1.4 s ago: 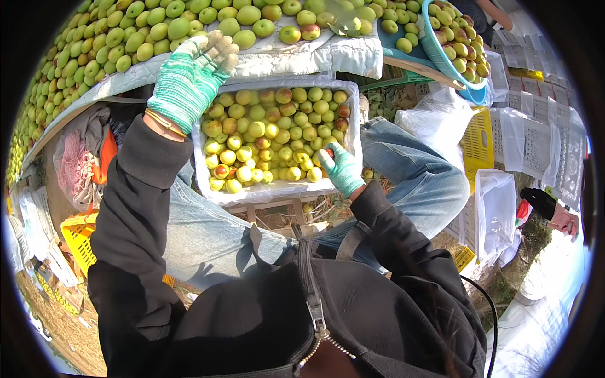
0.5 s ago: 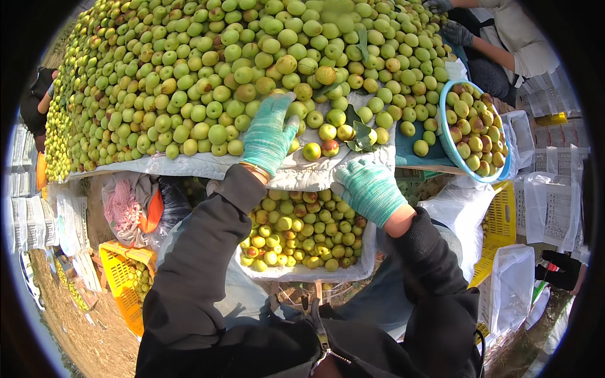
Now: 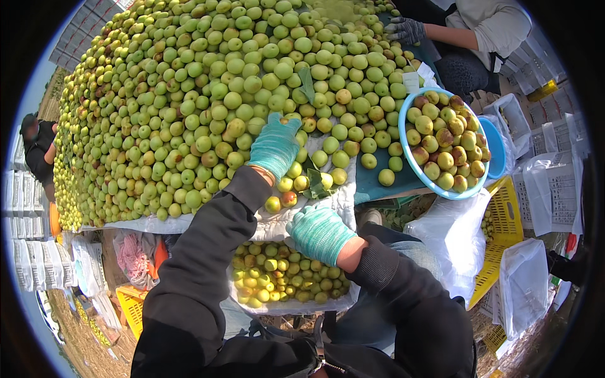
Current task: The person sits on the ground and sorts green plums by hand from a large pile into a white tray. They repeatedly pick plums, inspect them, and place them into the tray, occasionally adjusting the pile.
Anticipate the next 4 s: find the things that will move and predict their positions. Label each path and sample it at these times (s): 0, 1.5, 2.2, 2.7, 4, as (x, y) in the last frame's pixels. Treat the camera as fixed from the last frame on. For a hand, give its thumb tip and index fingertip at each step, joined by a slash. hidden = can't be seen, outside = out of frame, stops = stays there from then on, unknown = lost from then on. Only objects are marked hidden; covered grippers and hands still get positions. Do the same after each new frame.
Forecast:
yellow-green plum: hidden (319, 195) (310, 208) (319, 212) (298, 214)
left hand: (291, 143)/(298, 124) (305, 81)/(311, 72) (354, 92)/(348, 79) (317, 38)/(299, 25) (350, 54)/(342, 34)
right hand: (291, 239)/(302, 232) (323, 152)/(316, 183) (305, 164)/(300, 190) (313, 168)/(312, 198) (289, 176)/(285, 206)

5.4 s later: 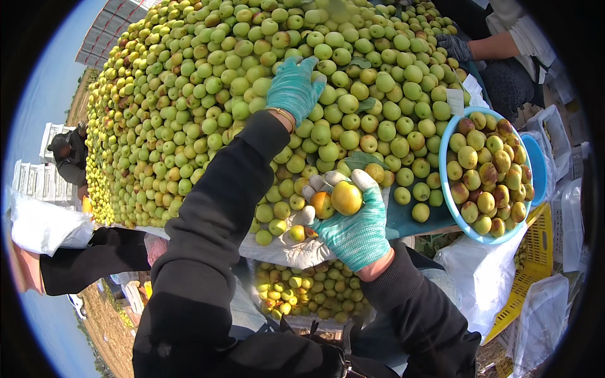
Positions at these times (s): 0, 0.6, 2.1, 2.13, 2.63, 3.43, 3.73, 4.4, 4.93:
yellow-green plum: (346, 198) (334, 216) (329, 235) (326, 239) (317, 244) (311, 271) (314, 272) hidden hidden
orange-yellow plum: (322, 204) (332, 196) (332, 210) (329, 214) (322, 216) (325, 244) (328, 243) (320, 239) (303, 241)
left hand: (329, 78)/(317, 56) (390, 48)/(379, 39) (353, 60)/(356, 51) (354, 60)/(356, 51) (358, 63)/(361, 46) (380, 136)/(381, 130) (377, 134)/(383, 118) (414, 170)/(411, 141) (426, 154)/(412, 135)
right hand: (360, 174)/(335, 178) (337, 192)/(339, 180) (332, 206)/(330, 190) (328, 212)/(326, 195) (316, 215)/(316, 201) (310, 240)/(312, 232) (312, 242)/(316, 232) (312, 242)/(321, 221) (296, 250)/(300, 234)

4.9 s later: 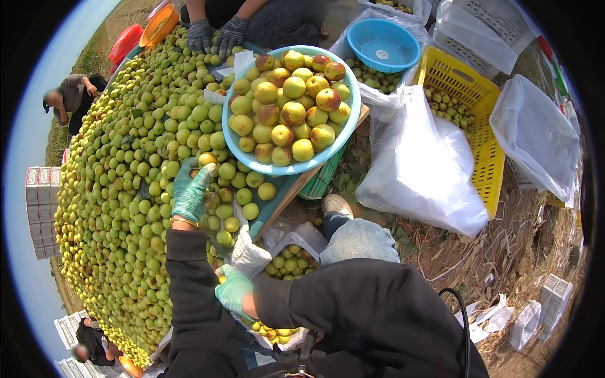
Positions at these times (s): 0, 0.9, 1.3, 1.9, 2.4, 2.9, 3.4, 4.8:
yellow-green plum: hidden (231, 281) (216, 260) (198, 248) (196, 259) (204, 263) (205, 257) (213, 284)
orange-yellow plum: (221, 277) (226, 256) (206, 237) (186, 228) (184, 240) (191, 244) (193, 238) (198, 265)
green plum: hidden hidden hidden (182, 247) (179, 259) (185, 264) (188, 256) (200, 281)
red-blushed yellow plum: (207, 161) (170, 217) (185, 244) (172, 229) (168, 241) (174, 245) (177, 238) (185, 261)
left hand: (215, 160)/(207, 155) (176, 206)/(172, 203) (180, 237)/(176, 227) (127, 169)/(122, 164) (156, 164)/(152, 152) (188, 145)/(181, 128) (138, 145)/(128, 145) (125, 228)/(118, 230)
right hand: (218, 286)/(217, 274) (213, 258)/(218, 251) (202, 220)/(189, 233) (175, 212)/(173, 213) (175, 223)/(170, 227) (180, 226)/(176, 231) (181, 222)/(178, 224) (185, 254)/(180, 243)

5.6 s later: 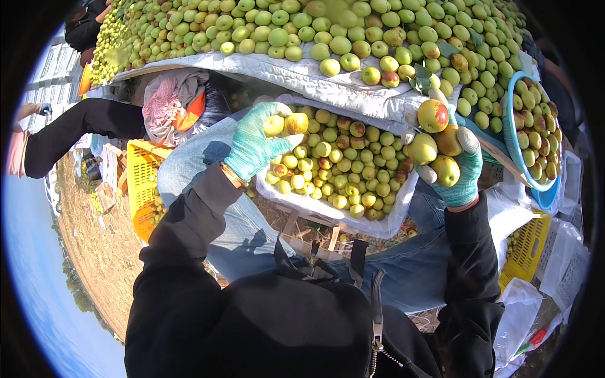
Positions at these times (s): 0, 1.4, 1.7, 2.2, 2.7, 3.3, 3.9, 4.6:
red-blushed yellow plum: (433, 115) (319, 167) hidden hidden hidden hidden hidden hidden
pale green plum: (273, 125) (263, 136) (275, 132) (267, 131) (273, 140) (272, 168) (275, 150) (274, 134)
yellow-green plum with red patch: (297, 123) (258, 111) (268, 105) (265, 114) (275, 123) (289, 164) (310, 179) (321, 156)
left hand: (298, 135)/(289, 109) (270, 108)/(274, 103) (277, 102)/(280, 100) (254, 101)/(269, 104) (266, 109)/(280, 115) (274, 174)/(307, 153) (277, 122)/(289, 139) (266, 112)/(276, 122)
right hand: (466, 127)/(428, 94) (319, 177)/(321, 157) (324, 180)/(323, 164) (331, 146)/(334, 131) (321, 192)/(328, 173) (533, 265)/(544, 269) (299, 190)/(311, 166) (319, 167)/(324, 148)

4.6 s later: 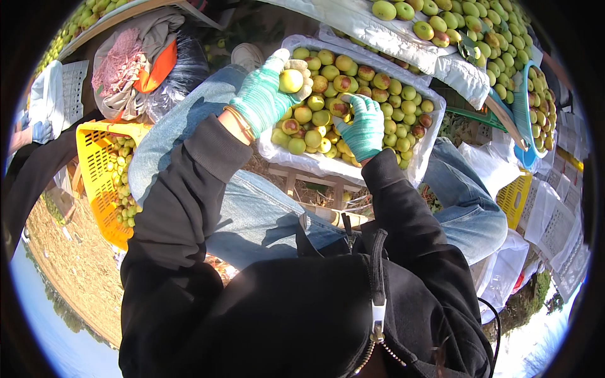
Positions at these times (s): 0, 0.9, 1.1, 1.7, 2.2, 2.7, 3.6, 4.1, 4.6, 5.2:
pale green plum: (291, 80) (348, 138) hidden hidden hidden hidden hidden hidden hidden hidden
large yellow-green plum: hidden hidden hidden hidden hidden hidden hidden outside (350, 136) hidden
left hand: (280, 53)/(296, 65) (262, 45)/(280, 43) (274, 54)/(295, 58) (308, 52)/(323, 57) (325, 59)/(340, 62) (321, 64)/(335, 67) (317, 54)/(332, 61) (271, 43)/(284, 40) (269, 33)/(288, 33) (264, 52)/(284, 48)
right hand: (336, 121)/(344, 99) (340, 147)/(347, 126) (339, 155)/(340, 138) outside unknown

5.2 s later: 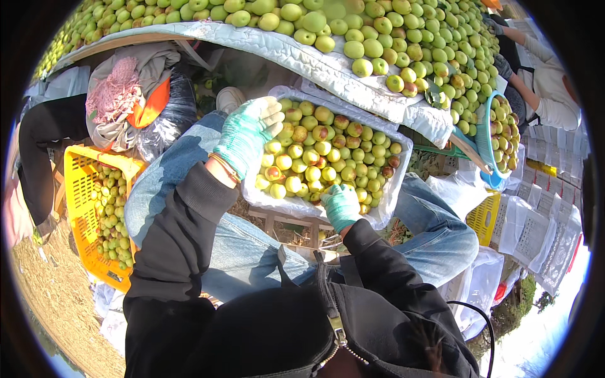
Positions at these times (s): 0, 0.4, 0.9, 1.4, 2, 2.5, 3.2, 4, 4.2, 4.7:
green plum: hidden hidden (397, 9) (424, 45) (364, 164) hidden hidden hidden hidden hidden
dark red plum: hidden hidden hidden hidden hidden hidden hidden hidden (430, 33) (391, 163)
yellow-green plum: hidden hidden hidden hidden hidden hidden hidden hidden (435, 57) (402, 177)
left hand: (254, 103)/(271, 100) (263, 104)/(274, 105) (277, 108)/(286, 108) (275, 105)/(285, 104) (273, 106)/(288, 107) (273, 108)/(287, 108) (302, 114)/(309, 117) (360, 92)/(367, 100) (354, 98)/(363, 101) (316, 67)/(335, 71)
right hand: (324, 202)/(325, 197) (367, 58)/(372, 43) (394, 13)/(409, 8) (429, 62)/(420, 43) (357, 172)/(360, 153) (379, 192)/(386, 179) (370, 21)/(372, 6) (377, 8)/(389, 4) (426, 38)/(421, 24) (388, 171)/(394, 156)

